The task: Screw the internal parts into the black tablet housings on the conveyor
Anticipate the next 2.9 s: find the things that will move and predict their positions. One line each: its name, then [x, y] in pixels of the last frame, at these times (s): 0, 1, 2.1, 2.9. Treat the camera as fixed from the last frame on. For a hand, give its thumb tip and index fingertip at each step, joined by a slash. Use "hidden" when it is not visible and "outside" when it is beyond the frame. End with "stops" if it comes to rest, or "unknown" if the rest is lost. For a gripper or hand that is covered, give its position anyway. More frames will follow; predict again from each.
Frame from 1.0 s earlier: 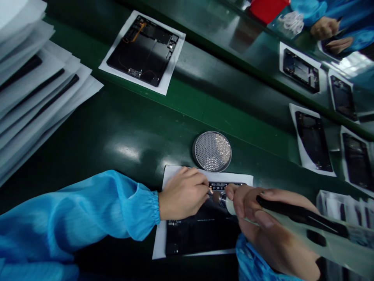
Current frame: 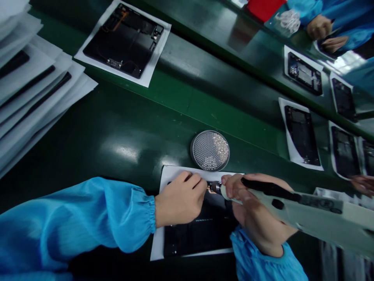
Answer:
white electric screwdriver: [295, 211] [292, 212] [291, 175] [302, 214]
right hand: [239, 191]/[251, 178] [229, 190]/[240, 183] [226, 162]/[237, 153] [243, 189]/[255, 179]

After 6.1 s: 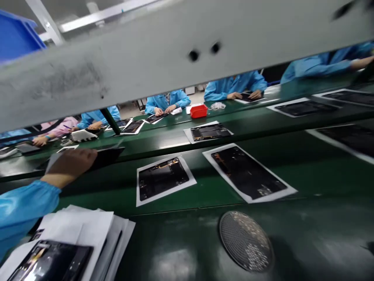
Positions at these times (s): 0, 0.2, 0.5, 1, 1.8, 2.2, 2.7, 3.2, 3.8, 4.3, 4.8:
white electric screwdriver: hidden hidden hidden [345, 251] [313, 254] outside outside outside outside [325, 280] [320, 273]
black tablet housing on white sheet: [88, 160] [131, 176] outside outside outside outside outside outside outside outside outside
left hand: [91, 153]/[96, 155] [108, 160]/[123, 155] [212, 255]/[228, 247] outside outside outside outside outside outside outside outside

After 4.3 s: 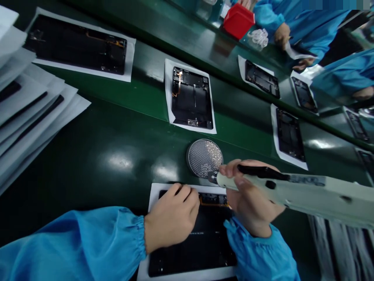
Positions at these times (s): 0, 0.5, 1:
white electric screwdriver: [292, 191] [284, 186] [295, 219]
right hand: [239, 174]/[249, 167] [229, 173]/[238, 164] [243, 196]/[257, 185]

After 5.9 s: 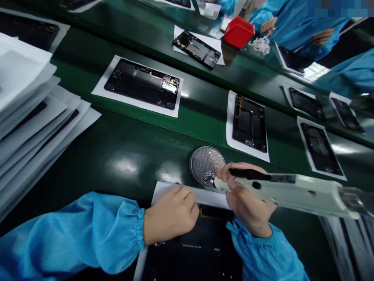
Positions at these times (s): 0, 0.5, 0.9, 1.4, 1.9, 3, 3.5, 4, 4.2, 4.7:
white electric screwdriver: [283, 191] [307, 251] [290, 246] [283, 240] [281, 237] [301, 229] [298, 227] [288, 248] [284, 242] [278, 238]
black tablet housing on white sheet: [192, 246] [189, 243] [189, 243] [188, 243] [187, 243] [184, 255] [184, 256] [188, 245] stops
left hand: [193, 205]/[191, 207] [197, 204]/[192, 202] [194, 213]/[189, 211] [194, 215]/[188, 213] [192, 213]/[187, 211] [194, 211]/[187, 212] stops
right hand: [231, 177]/[235, 167] [234, 216]/[242, 207] [226, 214]/[234, 204] [224, 212]/[230, 204] [224, 210]/[230, 203] [232, 196]/[243, 189] [230, 194]/[239, 189] [234, 222]/[243, 209] [231, 216]/[237, 204] [226, 214]/[231, 204]

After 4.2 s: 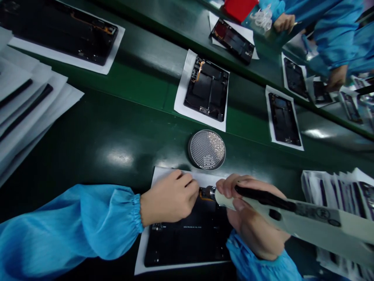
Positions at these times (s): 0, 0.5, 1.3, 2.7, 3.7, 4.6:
white electric screwdriver: [292, 219] [286, 215] [335, 275] [333, 259] [311, 251] [283, 212]
black tablet housing on white sheet: [189, 227] [189, 227] [190, 218] stops
left hand: [197, 196]/[194, 191] [197, 196]/[192, 193] [191, 195]/[189, 190] [199, 198]/[196, 198] [197, 197]/[193, 200] [189, 187]/[184, 189]
right hand: [234, 197]/[242, 186] [229, 196]/[236, 186] [258, 233]/[273, 225] [266, 228]/[282, 213] [247, 221]/[264, 211] [223, 192]/[231, 183]

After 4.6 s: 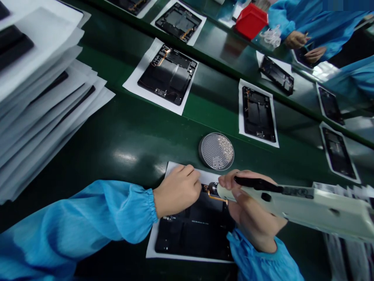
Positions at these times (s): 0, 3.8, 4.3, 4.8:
white electric screwdriver: [289, 203] hidden outside [302, 158]
black tablet housing on white sheet: [196, 222] [152, 66] stops
black tablet housing on white sheet: [168, 74] outside [199, 214] [200, 223]

